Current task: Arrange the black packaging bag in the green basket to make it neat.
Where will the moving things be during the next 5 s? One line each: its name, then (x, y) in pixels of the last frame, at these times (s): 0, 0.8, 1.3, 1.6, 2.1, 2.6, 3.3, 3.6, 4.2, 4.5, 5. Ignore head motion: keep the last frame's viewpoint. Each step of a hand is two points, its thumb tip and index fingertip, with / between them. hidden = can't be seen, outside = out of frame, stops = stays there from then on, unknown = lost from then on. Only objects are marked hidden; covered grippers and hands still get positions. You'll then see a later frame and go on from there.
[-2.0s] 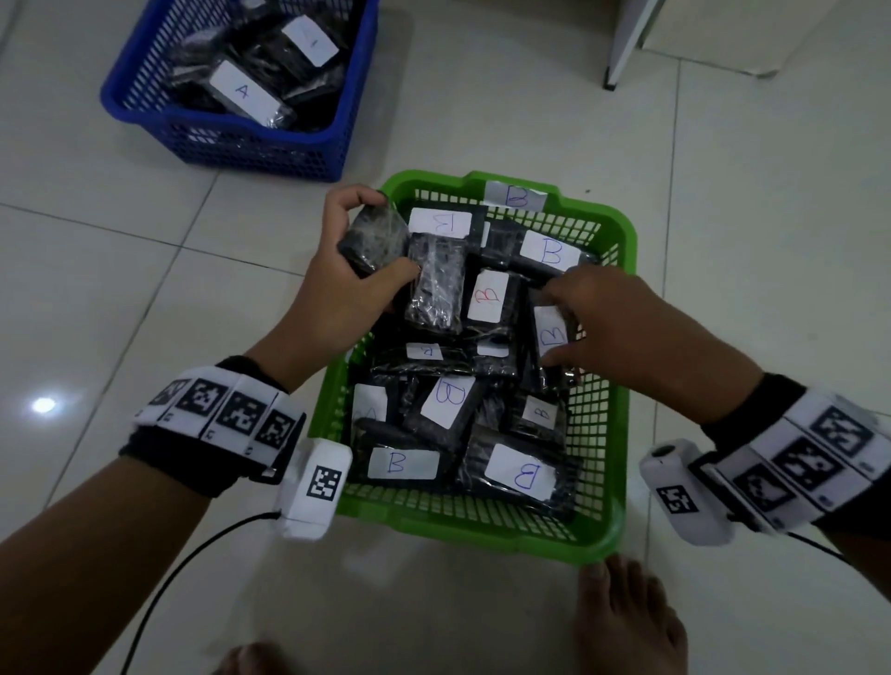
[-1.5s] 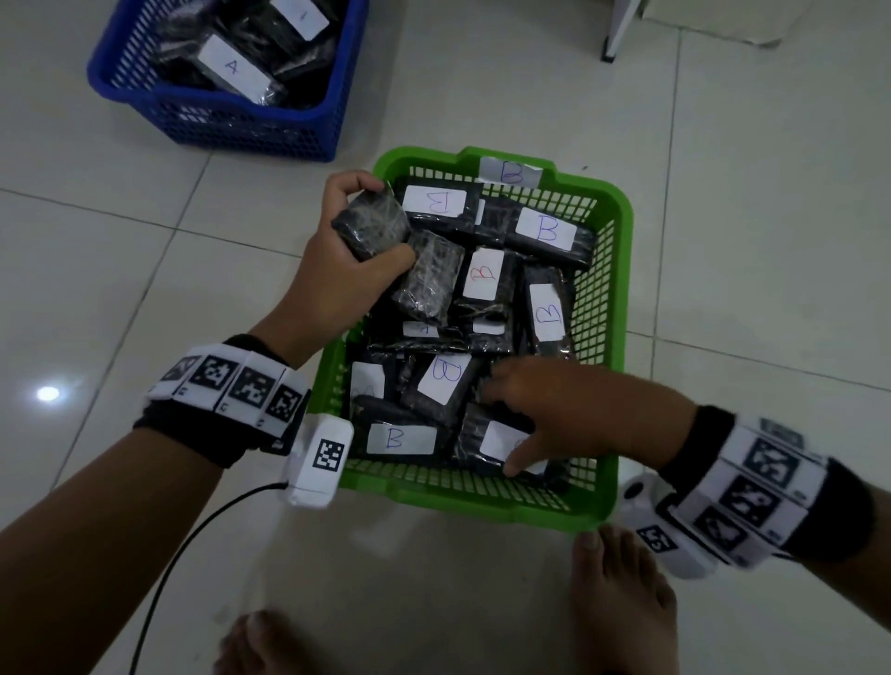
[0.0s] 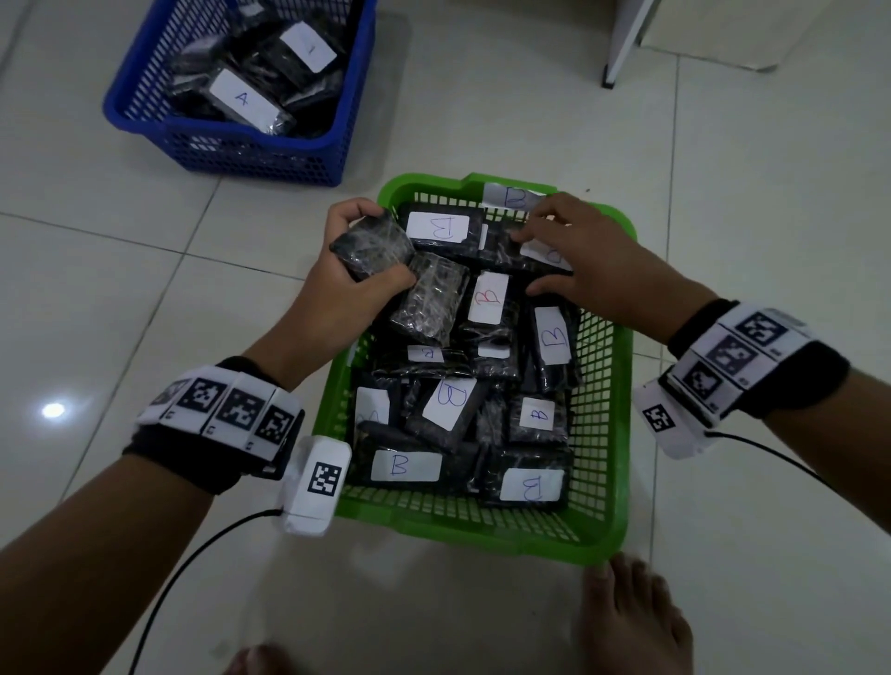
black bag with green B label: (372, 246) (373, 253) (371, 252) (370, 251) (367, 252) (370, 251) (375, 257) (337, 238) (349, 323) (349, 412) (413, 501)
shiny black bag with B label: (430, 298) (432, 300) (431, 300) (431, 299) (430, 299) (430, 299) (443, 313) (467, 412) (456, 438) (489, 390) (510, 362)
wide black bag with B label: (406, 462) (406, 462) (406, 462) (400, 463) (532, 415) (523, 469) (541, 453) stops
left hand: (406, 280)/(385, 216) (407, 283)/(386, 218) (406, 283)/(385, 219) (404, 280)/(384, 220) (404, 279)/(381, 219) (404, 280)/(384, 218) (420, 302)/(404, 219) (379, 240)/(377, 192) (399, 326)/(402, 268) (387, 394)/(407, 348) (451, 485)/(467, 452)
right hand: (532, 294)/(519, 242) (519, 478)/(540, 458) (476, 456)/(489, 437) (395, 475)/(396, 425) (518, 404)/(520, 383) (513, 462)/(504, 433) (458, 340)/(464, 288) (456, 440)/(465, 409) (470, 467)/(469, 434) (484, 425)/(504, 386) (510, 404)/(532, 364)

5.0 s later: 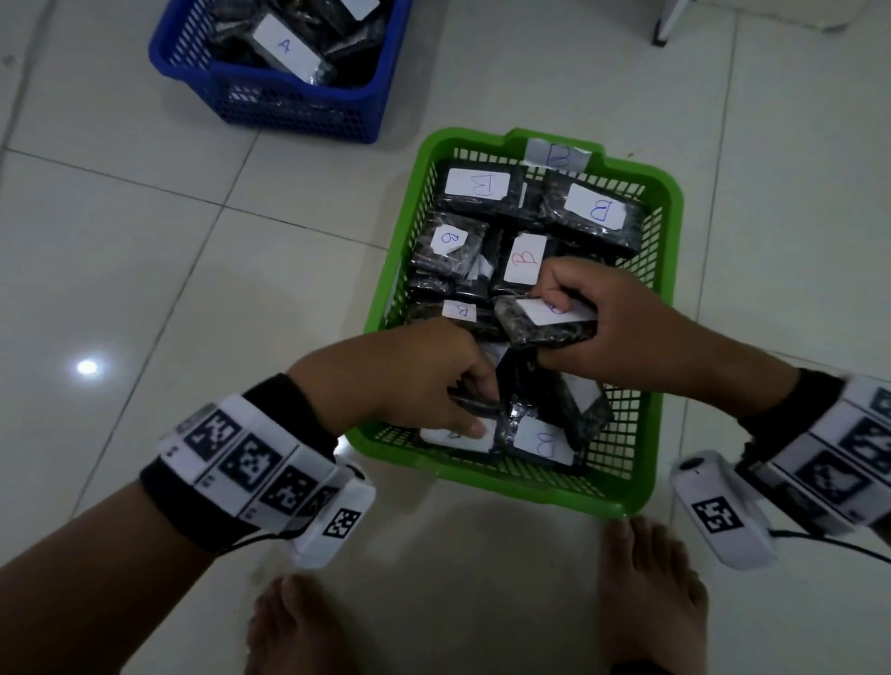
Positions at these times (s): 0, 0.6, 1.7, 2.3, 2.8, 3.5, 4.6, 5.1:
shiny black bag with B label: (547, 317) (572, 288) (592, 276) (572, 303) (502, 351) (495, 360) stops
black bag with B label: (491, 356) (492, 333) (480, 323) (462, 301) (443, 231) (443, 236) (482, 284) (570, 331)
left hand: (482, 435)/(498, 405) (501, 384)/(493, 372) (472, 305)/(496, 262) (450, 275)/(480, 268) (418, 216)/(419, 189) (413, 216)/(444, 212) (463, 275)/(491, 230) (489, 279)/(508, 253)
right hand: (544, 359)/(570, 319) (555, 329)/(588, 294) (572, 312)/(617, 287) (557, 358)/(540, 288) (506, 395)/(527, 339) (584, 349)/(589, 331) (553, 317)/(542, 246) (570, 384)/(548, 307)

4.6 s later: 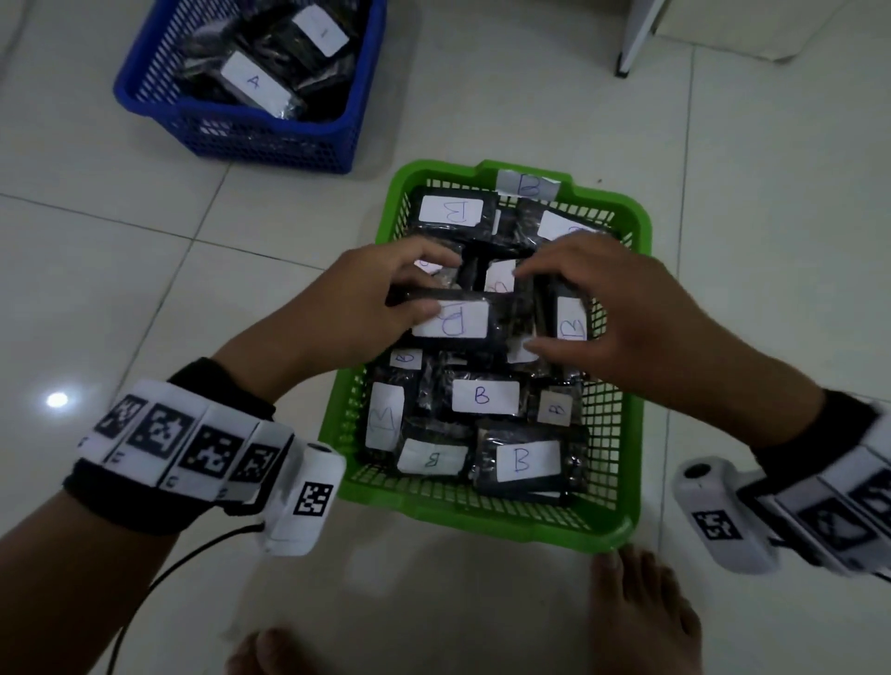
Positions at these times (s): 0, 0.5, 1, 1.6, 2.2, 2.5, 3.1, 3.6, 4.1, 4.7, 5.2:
black bag with B label: (457, 319) (546, 362) (534, 391) (543, 401) stops
black bag with red B label: (501, 277) (501, 277) (501, 277) (501, 277) (501, 277) (501, 277) (501, 277) (502, 294) (562, 317) (503, 303) (503, 304)
small square black bag with B label: (432, 267) (432, 267) (432, 267) (432, 267) (432, 267) (432, 267) (432, 267) (427, 276) (487, 319) (438, 261) (540, 320)
slim black bag with small B label: hidden hidden (435, 320) (426, 351) stops
left hand: (438, 307)/(465, 262) (464, 311)/(482, 285) (433, 354)/(441, 295) (431, 383)/(437, 348) (414, 414)/(397, 370) (393, 415)/(390, 357) (413, 320)/(429, 250) (417, 322)/(427, 265) (499, 371)/(485, 283) (458, 312)/(430, 219) (553, 375)/(544, 226)
right hand: (529, 349)/(515, 278) (551, 413)/(525, 336) (539, 438)/(516, 364) (531, 386)/(523, 352) (491, 384)/(477, 366) (467, 447)/(463, 431) (507, 337)/(484, 281) (511, 352)/(508, 308) (572, 382)/(546, 299) (508, 327)/(506, 246) (538, 369)/(507, 282)

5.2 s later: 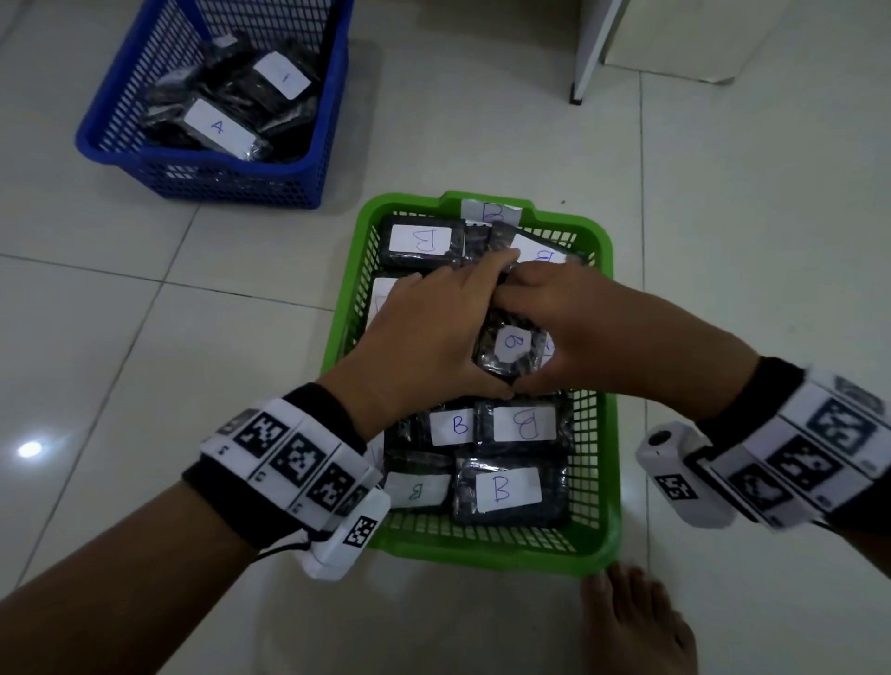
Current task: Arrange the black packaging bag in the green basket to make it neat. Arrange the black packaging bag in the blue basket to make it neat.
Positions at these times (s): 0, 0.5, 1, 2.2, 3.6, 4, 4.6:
green plastic basket: (465, 381) (465, 381) (467, 382) (475, 97) (468, 72) stops
blue plastic basket: (223, 97) (223, 97) (223, 97) (223, 97) (248, 247) (313, 376) (316, 389)
black bag with red B label: (467, 190) (460, 45) stops
small square black bag with B label: (511, 344) (552, 339) (516, 58) stops
small black bag with A label: (226, 47) (226, 47) (226, 47) (226, 47) (226, 47) (226, 47) (307, 307)
left hand: (525, 398)/(507, 253) (444, 329)/(431, 206) (353, 319)/(359, 268) (329, 149)/(317, 105) (265, 360)/(262, 357) (280, 376)/(291, 382) (243, 311)/(305, 273)
right hand: (510, 394)/(475, 310) (568, 389)/(520, 320) (593, 374)/(581, 371) (516, 190)/(477, 180) (349, 351)/(343, 357) (423, 535)/(420, 524) (378, 303)/(370, 304)

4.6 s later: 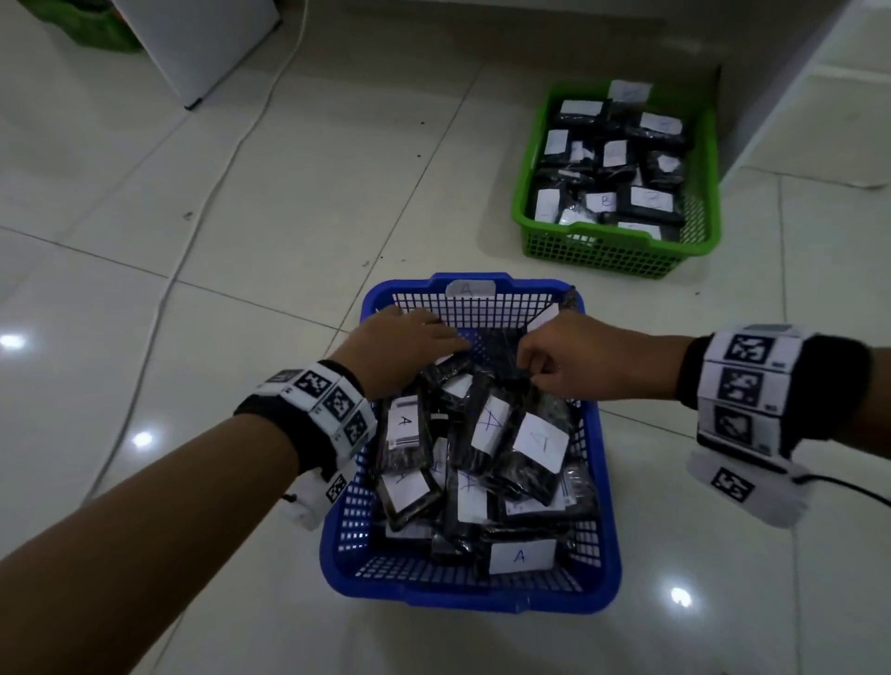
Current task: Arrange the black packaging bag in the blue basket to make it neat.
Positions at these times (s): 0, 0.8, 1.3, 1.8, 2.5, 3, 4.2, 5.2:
large black bag with A label: (536, 450) (536, 450) (536, 450) (536, 450) (536, 450) (536, 450) (509, 328) (494, 348)
black bag with A label: (548, 315) (548, 315) (538, 327) (556, 329) (490, 333) (492, 339) hidden hidden
small black bag with A label: (445, 363) (445, 398) stops
flat black bag with A label: hidden hidden (452, 348) (441, 322) (425, 283) (431, 291) (447, 324) (455, 342)
long black bag with A label: (498, 353) (498, 353) (498, 353) (514, 362) (429, 346) (429, 346) (429, 346) hidden
left hand: (409, 364)/(463, 338) (429, 354)/(428, 335) (446, 360)/(456, 335) (480, 370)/(527, 337) (419, 299)/(415, 304) (432, 313)/(428, 290) (445, 320)/(456, 328) (445, 360)/(437, 357)
right hand: (536, 376)/(526, 375) (467, 391)/(445, 375) (544, 327)/(549, 315) (570, 357)/(583, 323) (533, 348)/(502, 310) (523, 345)/(519, 349) (523, 314)/(536, 315) (506, 339)/(495, 325)

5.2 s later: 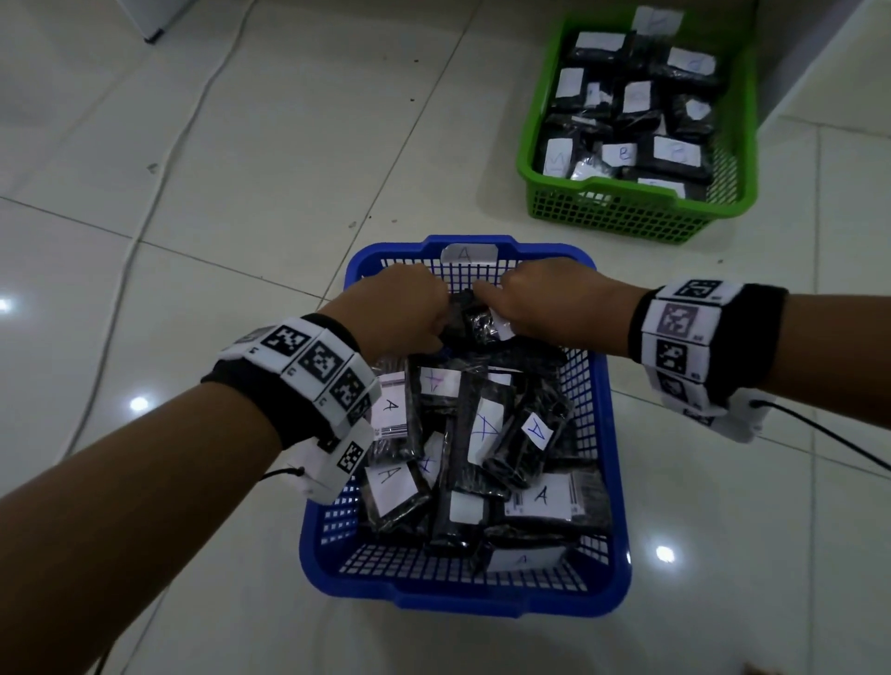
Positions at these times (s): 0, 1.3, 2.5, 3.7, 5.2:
large black bag with A label: (494, 323) (486, 291) (499, 292) hidden hidden
flat black bag with A label: (451, 315) (432, 295) (429, 279) stops
slim black bag with small A label: (530, 434) (530, 434) (515, 333) (525, 280) (521, 289)
left hand: (439, 334)/(430, 330) (432, 291)/(409, 297) (418, 275)/(412, 248) (484, 347)/(468, 346) (490, 399)/(494, 334)
right hand: (508, 311)/(496, 295) (513, 298)/(501, 295) (530, 355)/(530, 337) (538, 309)/(537, 277) (537, 311)/(538, 287)

